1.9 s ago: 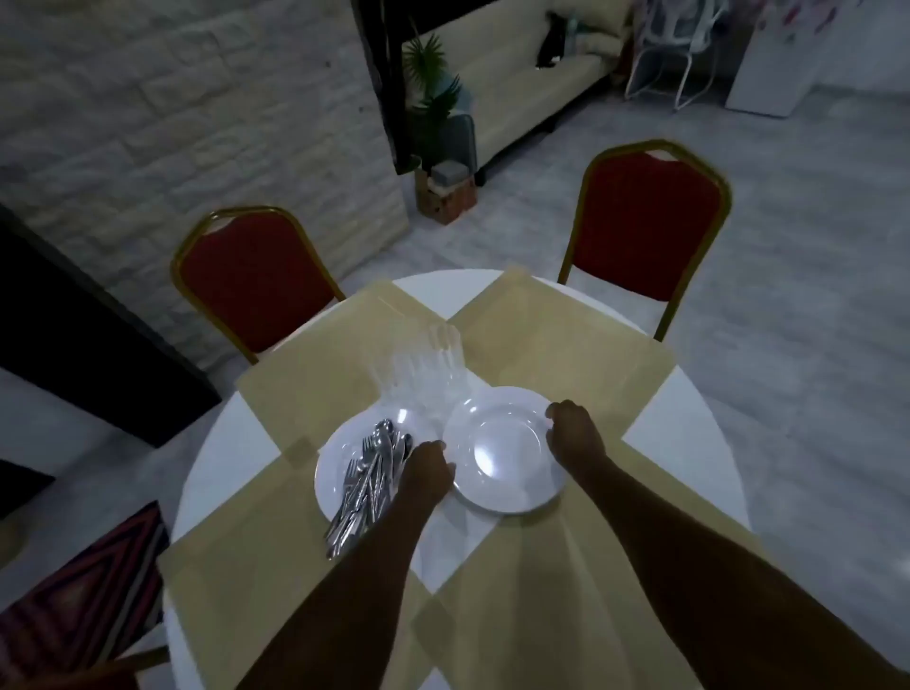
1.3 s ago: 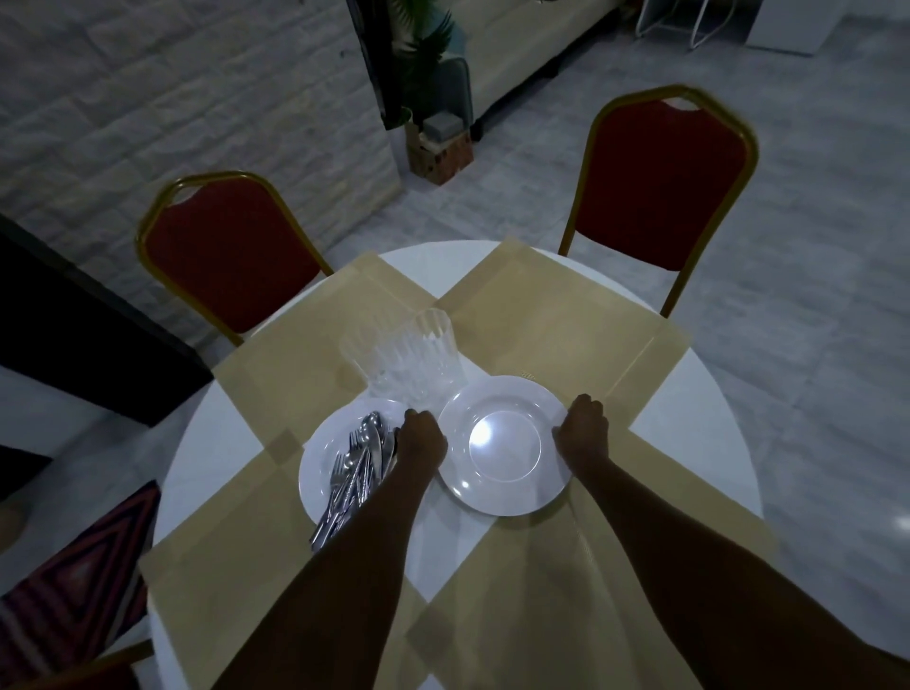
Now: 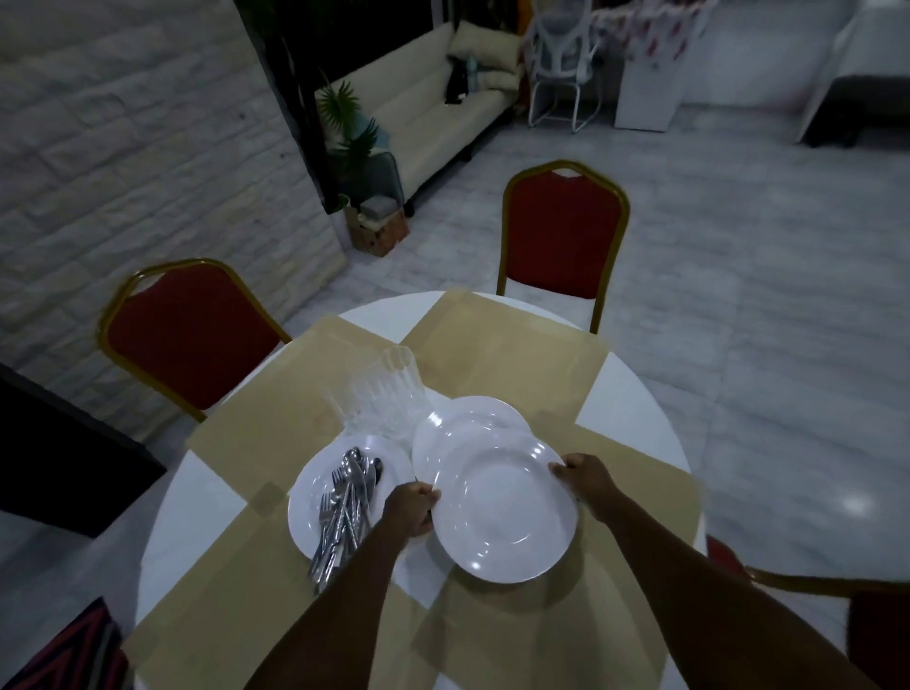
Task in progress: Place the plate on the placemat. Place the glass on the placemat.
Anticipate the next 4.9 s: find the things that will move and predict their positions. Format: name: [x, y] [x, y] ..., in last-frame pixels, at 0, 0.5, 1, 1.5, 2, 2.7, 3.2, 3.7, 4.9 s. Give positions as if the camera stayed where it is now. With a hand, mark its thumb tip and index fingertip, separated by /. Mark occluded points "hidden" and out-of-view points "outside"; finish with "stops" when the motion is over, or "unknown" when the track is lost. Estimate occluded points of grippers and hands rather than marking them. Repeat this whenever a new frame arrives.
white plate: [503, 505] [545, 581] [557, 607] [554, 589] stops
clear drinking glass: [402, 380] [402, 380] [402, 380] [402, 380] [402, 380] [402, 378] [454, 361] [568, 412] [558, 412]
left hand: [438, 496]/[440, 501] [472, 562]/[473, 573] [484, 581]/[483, 586] [473, 541]/[468, 542] [406, 459]/[398, 454] [405, 448]/[398, 443] [436, 438]/[426, 429] [545, 460]/[529, 438] [556, 434]/[543, 425]
right hand: [553, 469]/[566, 482] [603, 553]/[606, 568] [617, 580]/[621, 588] [572, 522]/[591, 512] [442, 422]/[452, 400] [395, 395]/[405, 363] [438, 382]/[455, 351] [552, 437]/[574, 404] [553, 425]/[557, 404]

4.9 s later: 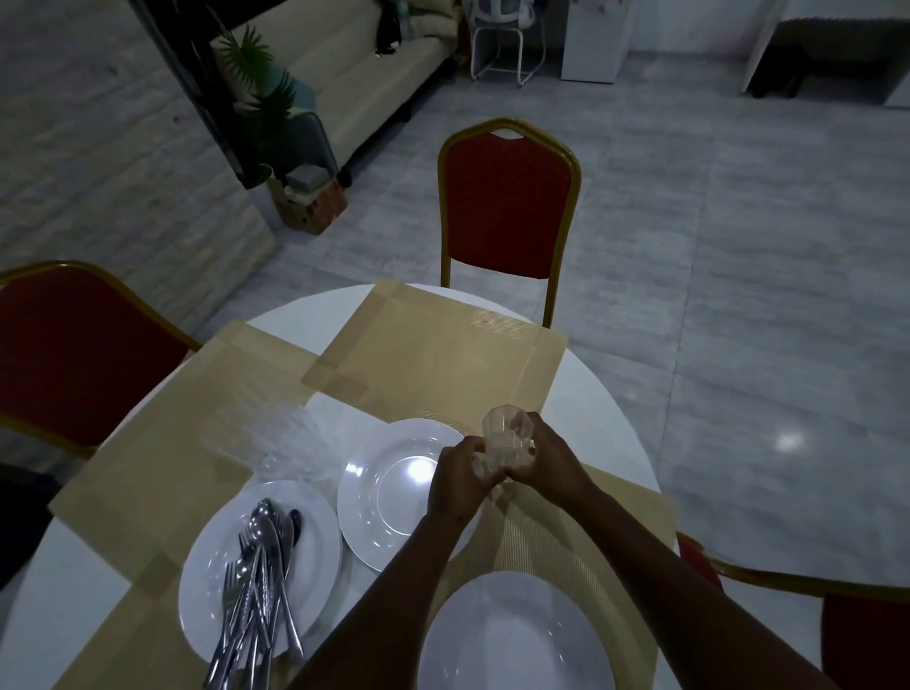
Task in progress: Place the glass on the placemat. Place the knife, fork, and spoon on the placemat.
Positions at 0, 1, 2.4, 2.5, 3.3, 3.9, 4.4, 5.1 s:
metal spoon: hidden hidden [228, 564] [207, 573] [171, 609] [283, 590] [381, 573] [414, 558]
metal fork: hidden hidden hidden [244, 563] [211, 597] [318, 598] [545, 573] [578, 523]
metal table knife: hidden hidden hidden [268, 532] [252, 572] [361, 548] [556, 542] [576, 503]
left hand: [506, 466]/[491, 453] [293, 611]/[276, 585] [218, 602]/[228, 594] [205, 609]/[215, 603] [193, 642]/[188, 633] [319, 624]/[298, 614] [410, 597]/[404, 595] [442, 577]/[441, 573]
right hand: [501, 459]/[504, 435] [369, 592]/[374, 576] [280, 558]/[284, 575] [268, 574]/[281, 580] [275, 607]/[271, 615] [379, 585]/[372, 605] [576, 585]/[586, 595] [602, 532]/[603, 535]

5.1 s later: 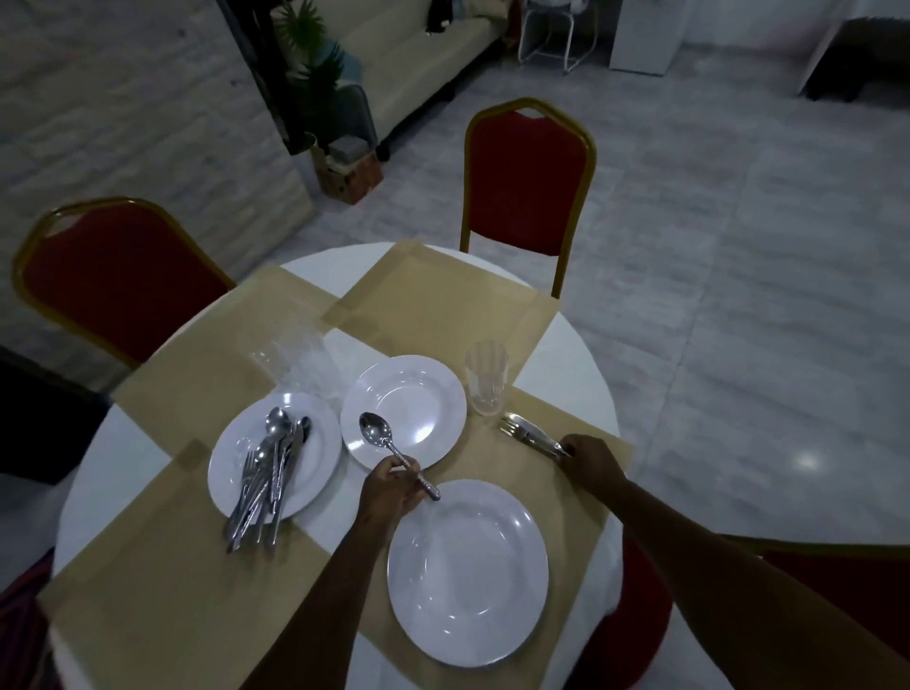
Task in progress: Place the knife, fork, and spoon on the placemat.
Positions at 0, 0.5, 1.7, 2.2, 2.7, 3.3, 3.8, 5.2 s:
metal spoon: [397, 452] [430, 448] [490, 435] [569, 431] [553, 422] [554, 420] [554, 420] [552, 430]
metal table knife: [542, 435] [542, 426] [541, 483] [541, 483] [541, 483] [532, 474] [534, 482] [534, 482]
left hand: [418, 471]/[417, 468] [446, 462]/[447, 461] [509, 444]/[506, 443] [504, 428]/[499, 427] [485, 438]/[482, 435] [494, 459]/[493, 454] [512, 436]/[513, 433] [504, 443]/[502, 432]
right hand: [560, 460]/[561, 463] [558, 451]/[563, 468] [537, 460]/[532, 459] [614, 459]/[610, 459] [588, 444]/[588, 443] [549, 490]/[555, 493] [567, 466]/[567, 455] [575, 447]/[565, 443]

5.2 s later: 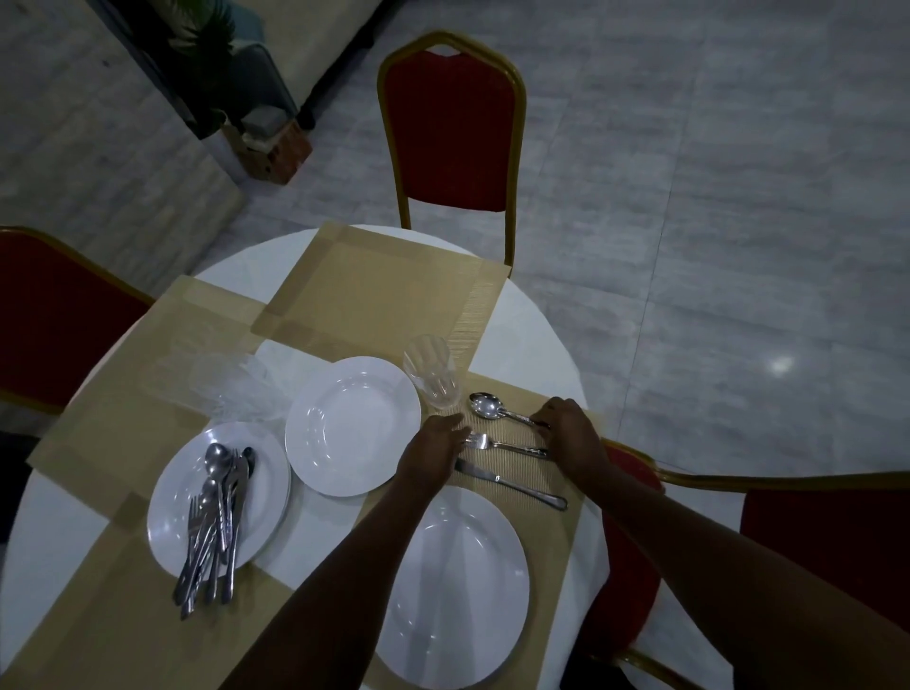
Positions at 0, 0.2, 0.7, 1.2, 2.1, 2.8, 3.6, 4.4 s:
left hand: [465, 438]/[464, 424] [473, 432]/[468, 417] [468, 442]/[472, 433] [466, 434]/[462, 429] [405, 488]/[405, 491] [387, 535]/[382, 543] [362, 554]/[366, 555] [435, 534]/[430, 511]
right hand: [541, 428]/[530, 426] [542, 432]/[531, 428] [540, 434]/[539, 433] [540, 433]/[539, 431] [493, 488]/[499, 484] [480, 506]/[491, 510] [474, 522]/[491, 519] [543, 527]/[549, 493]

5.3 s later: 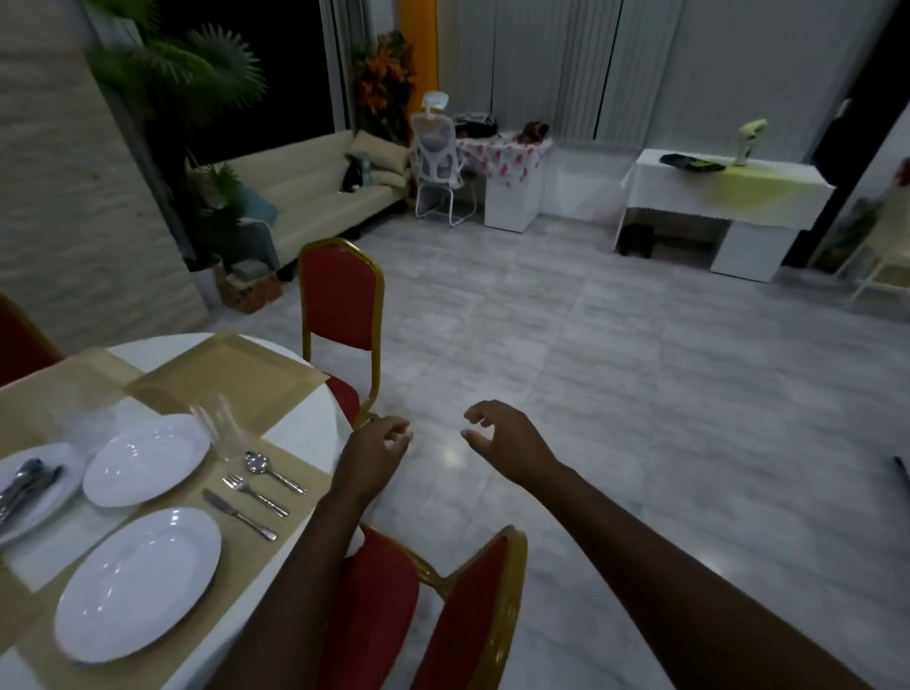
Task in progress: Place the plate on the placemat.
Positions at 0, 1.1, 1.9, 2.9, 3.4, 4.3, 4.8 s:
white plate: [146, 460] [146, 460] [146, 460] [146, 460] [157, 456] [188, 360] [250, 376]
left hand: [407, 435]/[409, 430] [388, 323]/[386, 323] [251, 326]/[250, 326] [129, 420]/[105, 439] [105, 492]/[112, 510] [146, 395]/[154, 387] [209, 409]/[210, 421]
right hand: [464, 432]/[467, 417] [395, 294]/[389, 289] [251, 310]/[243, 308] [158, 377]/[134, 378] [164, 410]/[158, 415] [195, 333]/[190, 336] [250, 346]/[250, 348]

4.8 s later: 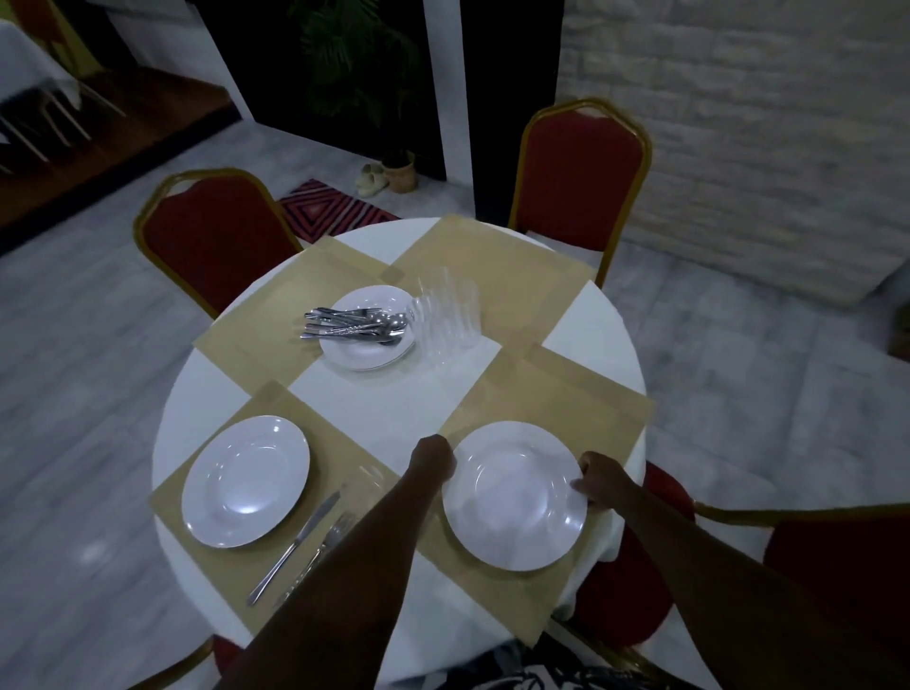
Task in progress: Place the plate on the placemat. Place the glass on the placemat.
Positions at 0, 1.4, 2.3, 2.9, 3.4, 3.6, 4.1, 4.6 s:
clear drinking glass: [442, 329] [442, 329] [454, 331] [534, 340] [529, 334] [529, 335] stops
left hand: [448, 457]/[441, 460] [435, 345]/[401, 320] [468, 346]/[449, 321] [553, 355]/[531, 327] [551, 349]/[526, 321] [551, 357]/[526, 325] [459, 358]/[439, 332] [333, 340]/[324, 334]
right hand: [575, 478]/[581, 476] [480, 381]/[487, 372] [504, 403]/[511, 398] [550, 403]/[557, 399] [554, 404]/[563, 402] [551, 408]/[559, 405] [481, 403]/[486, 400] [393, 356]/[395, 350]

